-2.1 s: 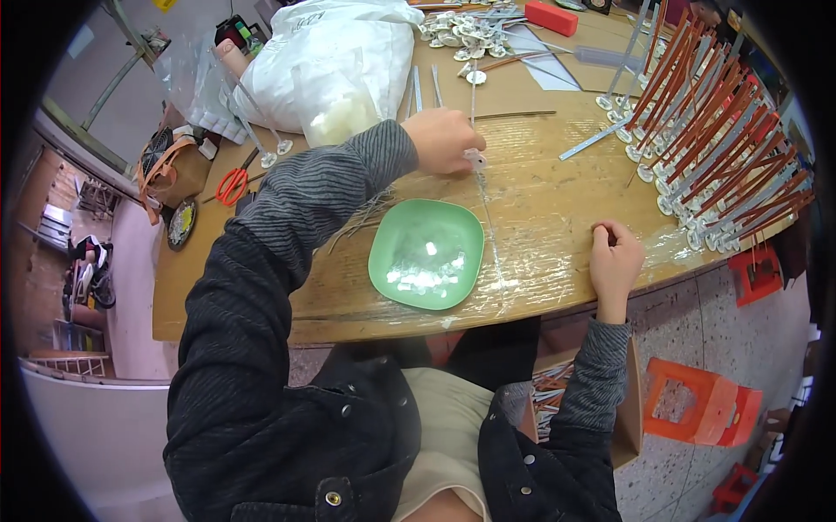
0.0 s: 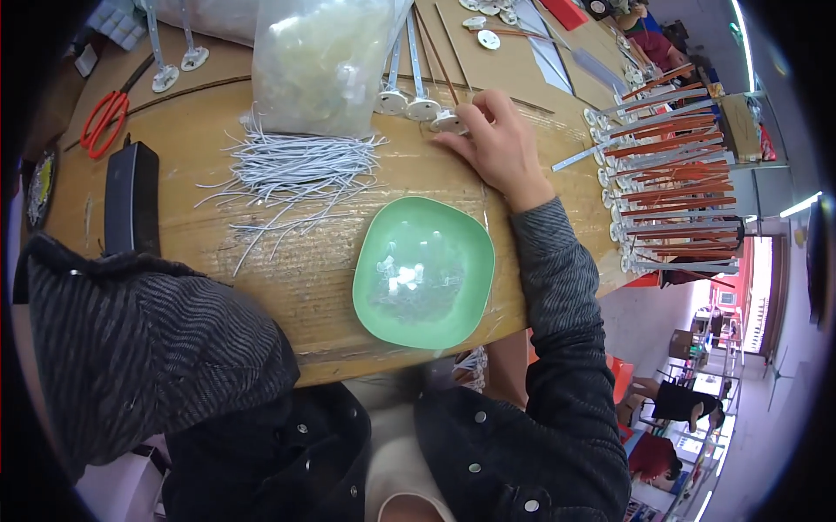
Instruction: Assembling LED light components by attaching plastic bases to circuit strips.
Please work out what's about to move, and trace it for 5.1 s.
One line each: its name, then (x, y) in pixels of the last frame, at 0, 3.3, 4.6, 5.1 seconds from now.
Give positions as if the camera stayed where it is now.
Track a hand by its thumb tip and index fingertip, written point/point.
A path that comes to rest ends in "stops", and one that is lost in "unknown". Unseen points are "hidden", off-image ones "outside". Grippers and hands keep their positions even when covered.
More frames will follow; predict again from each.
right hand: (441, 137)/(461, 115) (594, 156)/(592, 155) (682, 192)/(692, 213) (671, 215)/(668, 222)

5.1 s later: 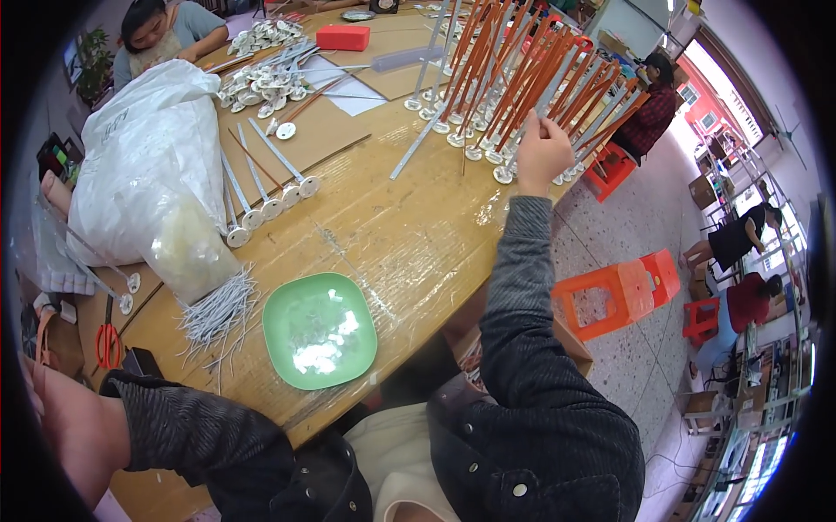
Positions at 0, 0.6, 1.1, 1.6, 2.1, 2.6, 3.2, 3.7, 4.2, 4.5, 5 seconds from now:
LED strip with round white base: (545, 102) (434, 50) (322, 80) (265, 64) (136, 91) (123, 79) (148, 47) (130, 59) (116, 56) (133, 25) hidden
right hand: (534, 112)/(540, 118) (452, 11)/(443, 25) outside/(329, 17) (265, 40)/(257, 49) (246, 183)/(219, 148) (234, 140)/(223, 117) (224, 149)/(220, 112) (214, 163)/(212, 136) (202, 199)/(179, 184) (200, 221)/(181, 212) (243, 114)/(219, 94)

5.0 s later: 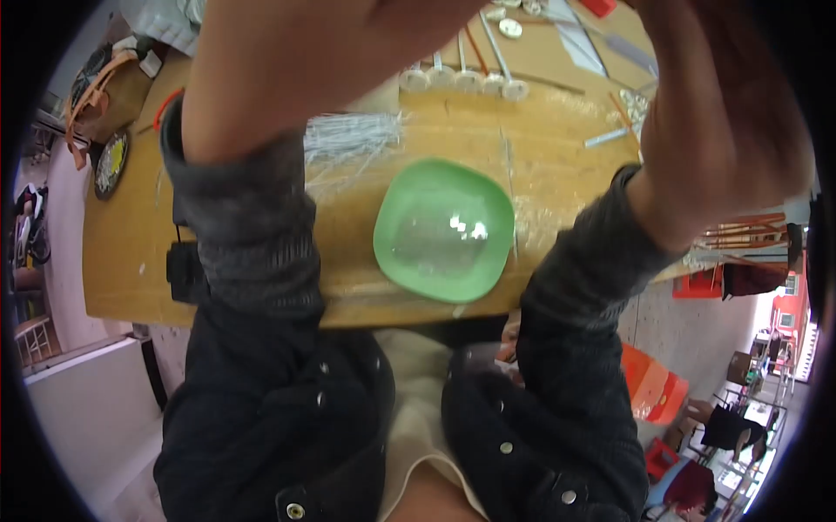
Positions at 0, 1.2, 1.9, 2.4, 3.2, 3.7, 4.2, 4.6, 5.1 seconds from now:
tiny clear plastic piece: hidden hidden hidden hidden hidden (425, 248) (468, 193) outside outside
left hand: (489, 95)/(518, 39) (381, 120)/(391, 81) (392, 98)/(404, 66) (396, 56)/(412, 26) (394, 28)/(412, 1) unknown
right hand: (645, 16)/outside (425, 258)/(413, 248) (432, 219)/(424, 211) (435, 215)/(424, 209) (439, 230)/(435, 204) (442, 243)/(433, 231) (478, 194)/(482, 187) outside outside

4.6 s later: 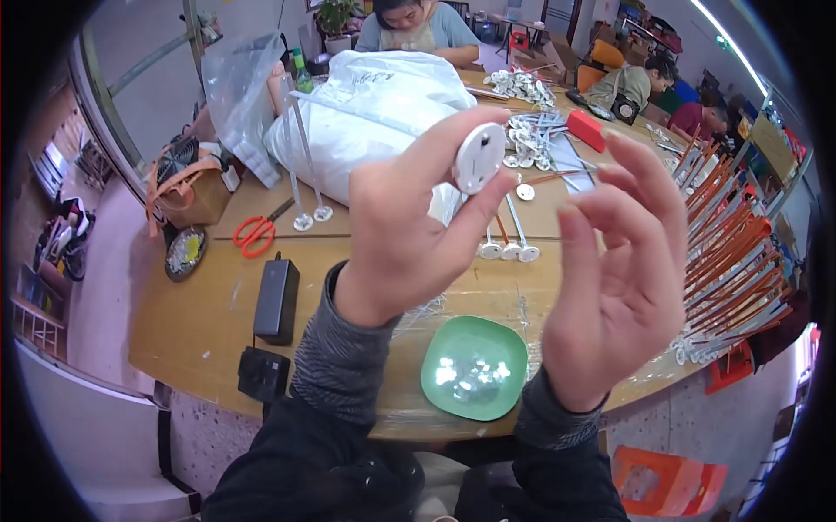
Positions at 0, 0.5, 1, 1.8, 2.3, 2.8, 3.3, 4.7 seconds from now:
LED strip with round white base: (385, 121) (399, 117) (413, 123) (368, 151) (370, 135) (377, 121) (380, 126) (521, 117)
tiny clear plastic piece: (567, 204) (528, 177) (524, 195) (506, 183) (512, 185) hidden hidden hidden
left hand: (505, 179)/(501, 115) (516, 180)/(519, 117) (536, 189)/(523, 120) (515, 179)/(488, 102) (513, 183)/(504, 103) (526, 186)/(523, 123) (533, 193)/(532, 133) (503, 255)/(550, 254)
right hand: (570, 203)/(574, 193) (530, 185)/(543, 174) (519, 203)/(537, 189) (513, 197)/(526, 173) (517, 198)/(530, 179) (517, 204)/(533, 186) (522, 213)/(537, 193) (524, 254)/(550, 230)

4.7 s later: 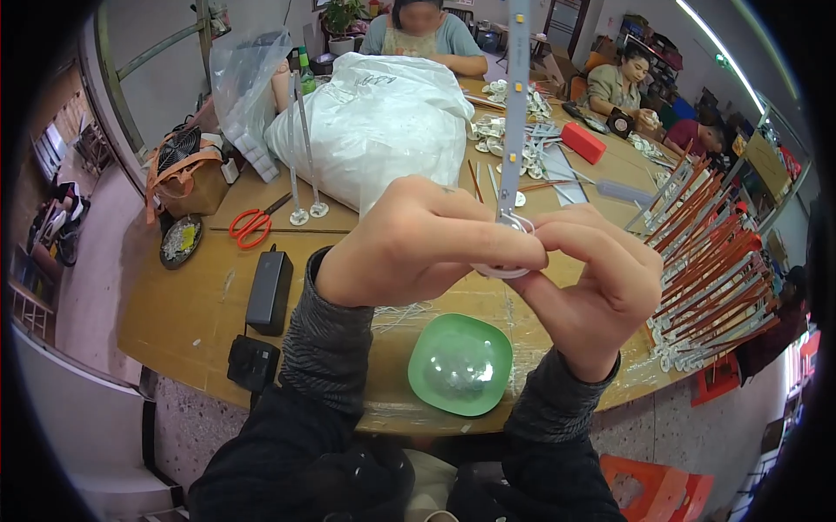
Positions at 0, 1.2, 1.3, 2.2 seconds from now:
LED strip with round white base: (515, 130) (513, 198) (515, 193) (509, 201)
left hand: (491, 255)/(535, 254) (406, 172)/(414, 135) (401, 175)/(408, 137) unknown
right hand: (511, 255)/(536, 233) (527, 252)/(533, 245) stops

